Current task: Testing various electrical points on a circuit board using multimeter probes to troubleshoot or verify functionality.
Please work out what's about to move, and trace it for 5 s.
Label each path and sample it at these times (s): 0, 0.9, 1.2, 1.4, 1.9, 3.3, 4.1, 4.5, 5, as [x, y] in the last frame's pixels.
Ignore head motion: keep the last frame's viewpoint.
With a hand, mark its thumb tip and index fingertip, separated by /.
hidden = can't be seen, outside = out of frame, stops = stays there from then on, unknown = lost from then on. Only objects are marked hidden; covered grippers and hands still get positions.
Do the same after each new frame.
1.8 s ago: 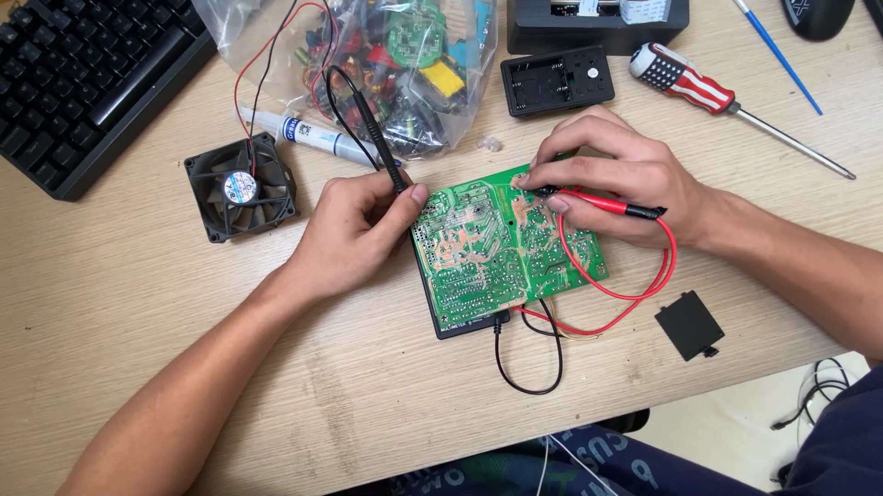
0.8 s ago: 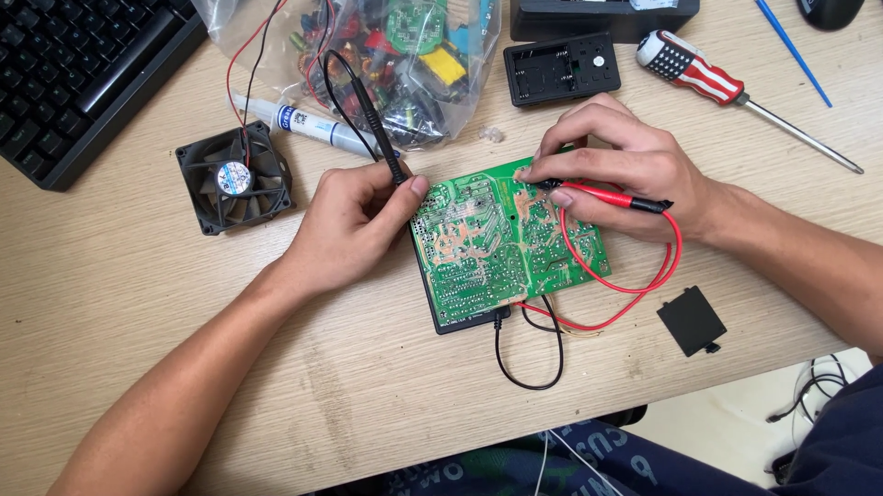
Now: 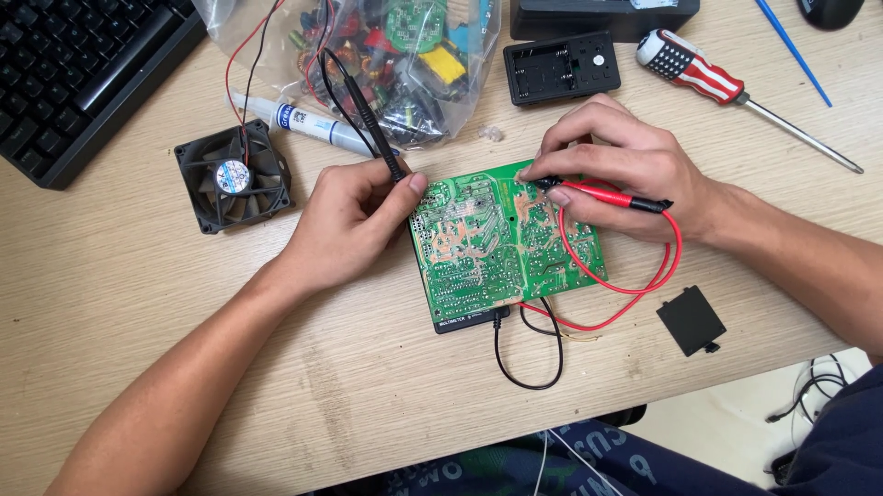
red multimeter probe: [602, 194] [604, 194] [613, 178] [622, 181] [601, 168] [597, 158] [590, 161] stops
black multimeter probe: [373, 127] [370, 133] [371, 141] [368, 127] [380, 139] [335, 186] stops
left hand: [421, 182]/[386, 217] [421, 184]/[385, 221] [407, 184]/[401, 224] [402, 165]/[385, 242] [431, 184]/[378, 234] [411, 179]/[408, 235] stops
right hand: [552, 192]/[526, 173] [552, 193]/[529, 171] [568, 180]/[548, 148] [577, 176]/[567, 154] [562, 208]/[555, 199] [569, 164]/[553, 163] [561, 167]/[549, 165] stops

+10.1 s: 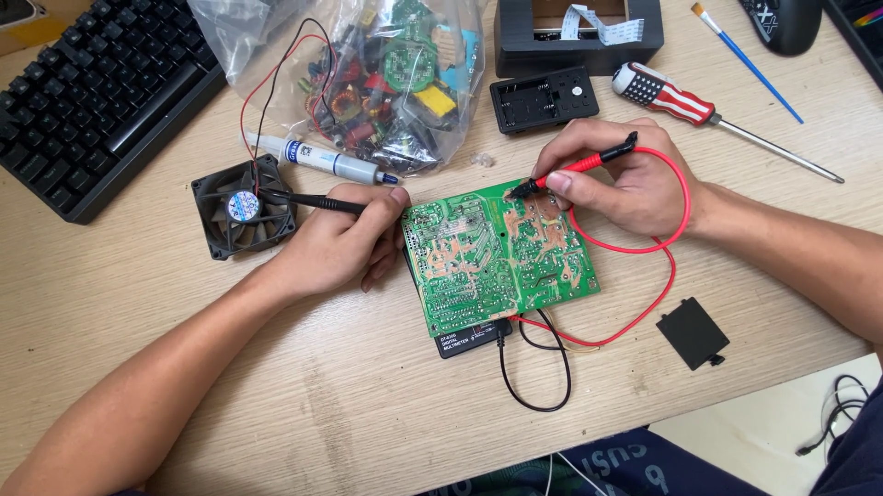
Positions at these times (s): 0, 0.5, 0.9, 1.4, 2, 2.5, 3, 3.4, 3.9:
red multimeter probe: [575, 168] [577, 167] [576, 167] [577, 164] [576, 169] [578, 172] [588, 181] [585, 180] [573, 172]
left hand: [405, 197]/[407, 251] [403, 196]/[405, 251] [405, 197]/[404, 253] [403, 195]/[405, 252] [407, 196]/[406, 252] [406, 196]/[405, 253] [411, 193]/[395, 253] [406, 193]/[379, 257] [405, 194]/[383, 259]
right hand: [549, 174]/[538, 174] [551, 171]/[539, 171] [552, 169]/[540, 170] [551, 174]/[539, 174] [551, 174]/[539, 172] [552, 183]/[541, 179] [555, 188]/[549, 183] [559, 188]/[548, 190] [566, 170]/[559, 172]

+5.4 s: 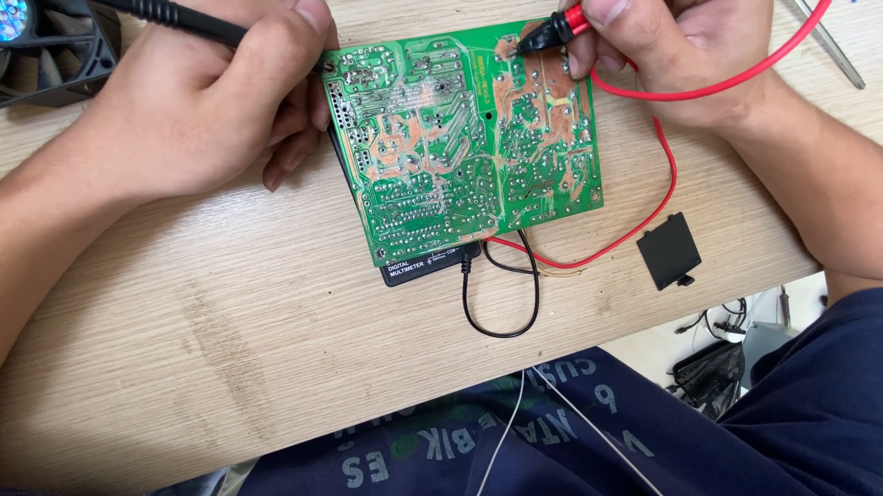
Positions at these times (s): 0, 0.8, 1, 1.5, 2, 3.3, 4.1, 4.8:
red multimeter probe: [586, 17] [583, 15] [580, 17] [589, 13] outside outside outside [624, 72]
black multimeter probe: [186, 19] [180, 16] [175, 14] [171, 11] [167, 8] [177, 1] [174, 2] outside
green circuit board: [462, 142] [462, 139] [461, 139] [465, 138] [474, 139] [482, 137] stops
left hand: [318, 5]/[298, 129] outside/[293, 133] outside/[281, 136] outside/[301, 126] outside/[309, 122] outside/[306, 119] outside/[316, 120] outside/[300, 121]
right hand: outside/[599, 43] outside/[597, 49] outside/[581, 49] outside/[582, 42] outside/[574, 14] outside [593, 4]/[585, 1] [576, 96]/[555, 80]

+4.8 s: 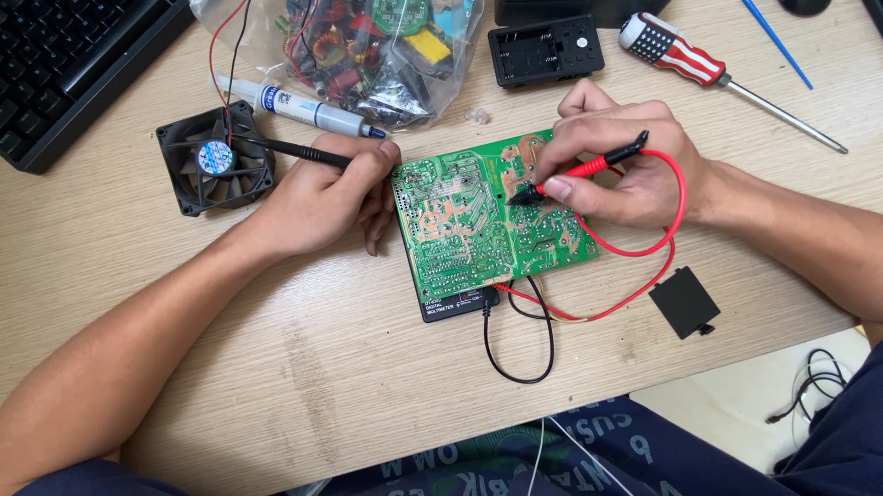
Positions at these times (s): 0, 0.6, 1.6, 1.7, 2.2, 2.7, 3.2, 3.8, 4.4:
red multimeter probe: [581, 171] [567, 192] [548, 199] [547, 195] [547, 173] [553, 161] [549, 157] [544, 166] [544, 198]
right hand: [549, 187]/[538, 179] [533, 214]/[523, 197] [529, 224]/[504, 200] [525, 219]/[505, 193] [522, 193]/[506, 168] [526, 174]/[513, 153] [525, 169]/[511, 150] [526, 186]/[505, 163] [525, 216]/[505, 195]

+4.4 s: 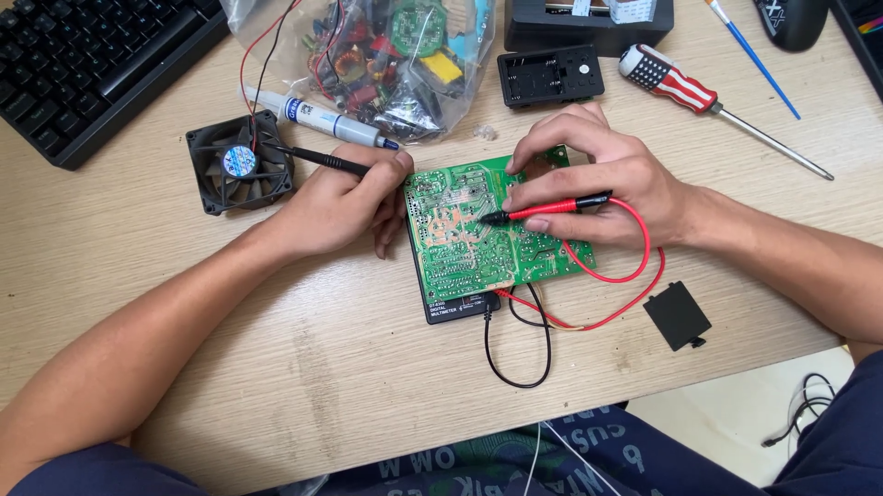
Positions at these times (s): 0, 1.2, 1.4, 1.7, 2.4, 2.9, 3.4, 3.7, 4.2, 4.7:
red multimeter probe: [545, 209] [543, 232] [541, 230] [538, 229] [539, 224] [540, 210] [535, 205] [534, 205] [532, 203] [543, 186]
right hand: [527, 226]/[509, 206] [529, 248]/[506, 230] [527, 247]/[504, 229] [526, 247]/[502, 228] [526, 241]/[501, 222] [523, 225]/[504, 207] [523, 223]/[500, 202] [520, 223]/[498, 202] [520, 221]/[498, 199] [529, 194]/[510, 181]

